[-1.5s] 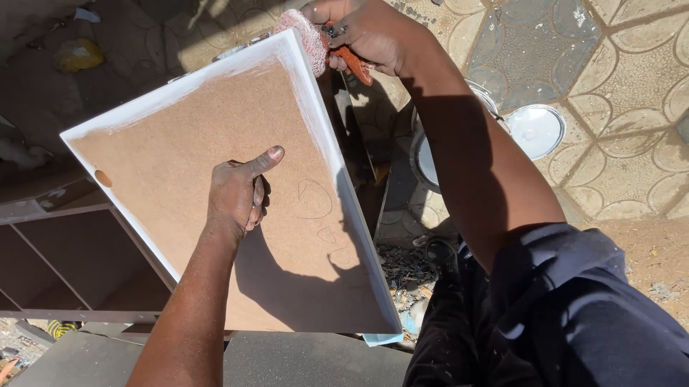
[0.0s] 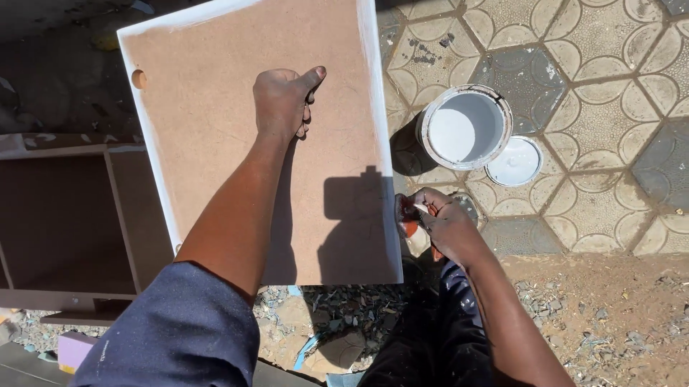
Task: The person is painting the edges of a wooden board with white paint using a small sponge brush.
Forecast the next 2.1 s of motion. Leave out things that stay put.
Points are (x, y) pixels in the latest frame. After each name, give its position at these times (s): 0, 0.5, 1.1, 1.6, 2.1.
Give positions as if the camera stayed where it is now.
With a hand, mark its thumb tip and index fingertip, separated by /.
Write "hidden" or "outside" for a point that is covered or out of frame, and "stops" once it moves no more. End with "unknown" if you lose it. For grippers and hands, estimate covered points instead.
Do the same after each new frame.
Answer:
wooden board with white edges: (264, 145) (265, 155) (268, 157) (257, 168) (251, 172)
sponge brush with orange handle: (417, 228) (410, 322) (370, 328) (434, 221) (410, 194)
left hand: (325, 68)/(299, 98) (299, 78)/(295, 104) (249, 275)/(255, 280) (348, 280)/(358, 273) (387, 248)/(401, 245)
right hand: (445, 235)/(419, 201) (409, 316)/(400, 307) (363, 310)/(380, 276) (434, 209)/(445, 182) (394, 169)/(402, 129)

